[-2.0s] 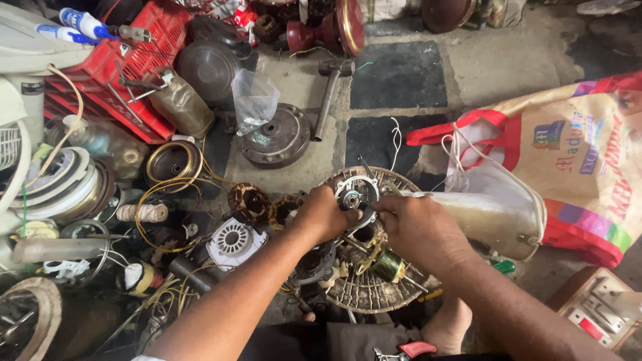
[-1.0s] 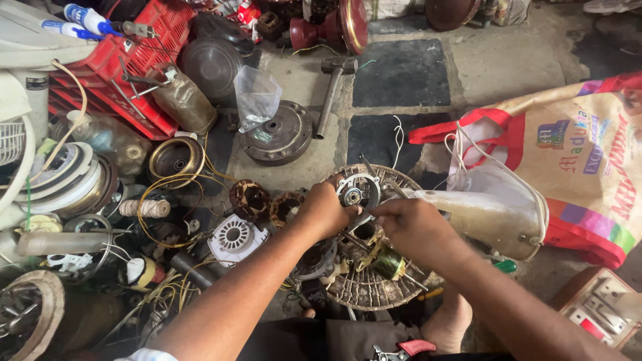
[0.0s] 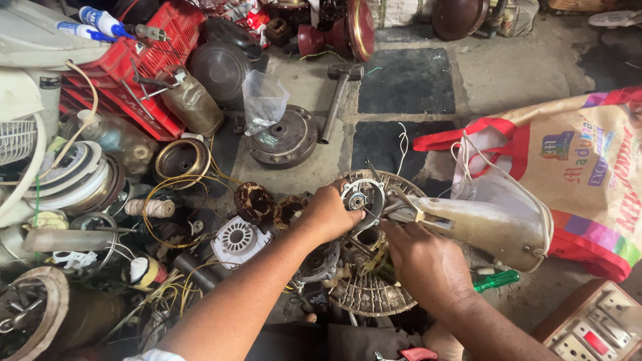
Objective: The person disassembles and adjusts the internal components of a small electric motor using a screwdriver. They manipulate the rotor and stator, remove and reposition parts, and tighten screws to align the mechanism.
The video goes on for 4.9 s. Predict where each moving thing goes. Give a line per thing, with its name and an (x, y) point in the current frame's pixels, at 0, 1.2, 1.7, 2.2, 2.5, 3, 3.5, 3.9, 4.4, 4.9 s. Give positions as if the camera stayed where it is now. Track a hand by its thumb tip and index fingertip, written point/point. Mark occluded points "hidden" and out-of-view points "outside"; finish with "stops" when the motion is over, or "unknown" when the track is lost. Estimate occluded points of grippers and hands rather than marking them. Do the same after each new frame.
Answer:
right hand: (392, 244)/(386, 223) (385, 227)/(379, 218) (383, 238)/(379, 225) (383, 232)/(379, 222) (388, 233)/(381, 220) (383, 234)/(381, 221) (381, 236)/(378, 224) (381, 235)/(378, 223) (378, 234)/(371, 223) (379, 227)/(376, 218)

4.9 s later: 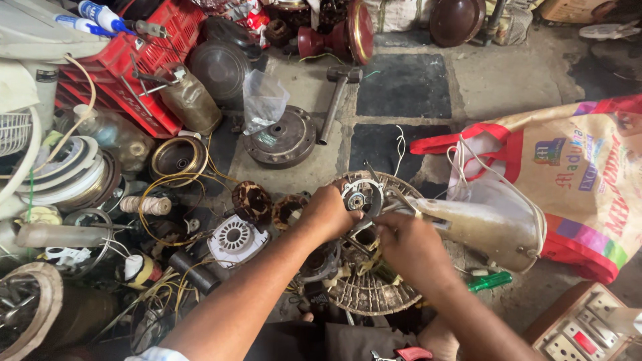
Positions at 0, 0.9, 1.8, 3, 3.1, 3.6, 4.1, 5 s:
silver motor end housing with bearing: (362, 201) (363, 200) (372, 199) hidden hidden hidden (382, 198) (369, 213)
small green-handled screwdriver: (379, 226) (388, 219) (507, 333) hidden hidden (305, 185) (450, 200) (483, 312)
grey motor housing with wires and capacitor: (320, 261) (320, 261) (320, 261) (320, 261) (320, 261) (320, 261) (320, 261) (312, 248)
left hand: (362, 218)/(348, 190) (366, 214)/(354, 195) (371, 208)/(361, 196) (385, 202)/(378, 190) (383, 200)/(378, 188) (382, 195)/(377, 181) (370, 209)/(362, 202) (281, 276)/(297, 275)
right hand: (379, 228)/(376, 219) (396, 228)/(393, 219) (513, 345)/(514, 325) (286, 211)/(292, 186) (293, 214)/(297, 196) (318, 200)/(328, 185) (420, 209)/(428, 198) (462, 315)/(467, 290)

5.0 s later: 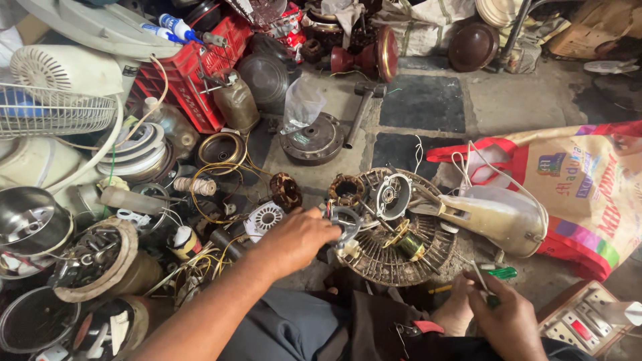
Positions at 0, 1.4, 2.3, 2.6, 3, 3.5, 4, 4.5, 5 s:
small green-handled screwdriver: (485, 289) (475, 261) (366, 257) (369, 247) (372, 244) (372, 249) (371, 245) (369, 234) (361, 227)
grey motor housing with wires and capacitor: (342, 224) (349, 225) (343, 223) (344, 226) (348, 228) (350, 230) (355, 230) stops
left hand: (318, 240)/(331, 240) (345, 253)/(344, 232) (310, 202)/(315, 201) (316, 202)/(326, 209) (318, 218)/(325, 224) (317, 219)/(326, 218) (324, 217)/(327, 219) (326, 199)/(333, 205) (337, 186)/(337, 192)
right hand: (467, 291)/(471, 271) (455, 252)/(464, 237) (350, 263)/(370, 210) (355, 246)/(374, 214) (350, 249)/(378, 216) (359, 252)/(379, 220) (361, 252)/(374, 227) (364, 249)/(373, 229) (361, 237)/(369, 226)

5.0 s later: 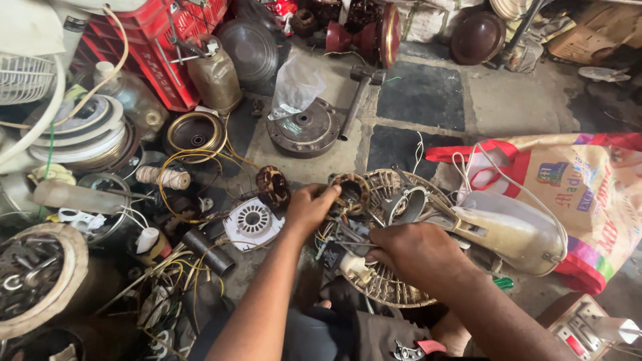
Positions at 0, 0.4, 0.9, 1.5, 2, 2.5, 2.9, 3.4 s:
small green-handled screwdriver: (369, 246) (409, 267) (473, 252) (444, 237) (423, 226) (448, 233) (437, 234) (432, 226)
left hand: (336, 189)/(334, 194) (329, 179)/(325, 201) (414, 188)/(399, 172) (406, 212)/(392, 177) (403, 207)/(393, 176) (404, 213)/(386, 176) stops
right hand: (369, 258)/(378, 244) (404, 271)/(405, 238) (470, 255)/(468, 232) (445, 244)/(439, 223) (433, 231)/(421, 220) (446, 236)/(440, 220) (437, 237)/(432, 218) (431, 231)/(425, 219)

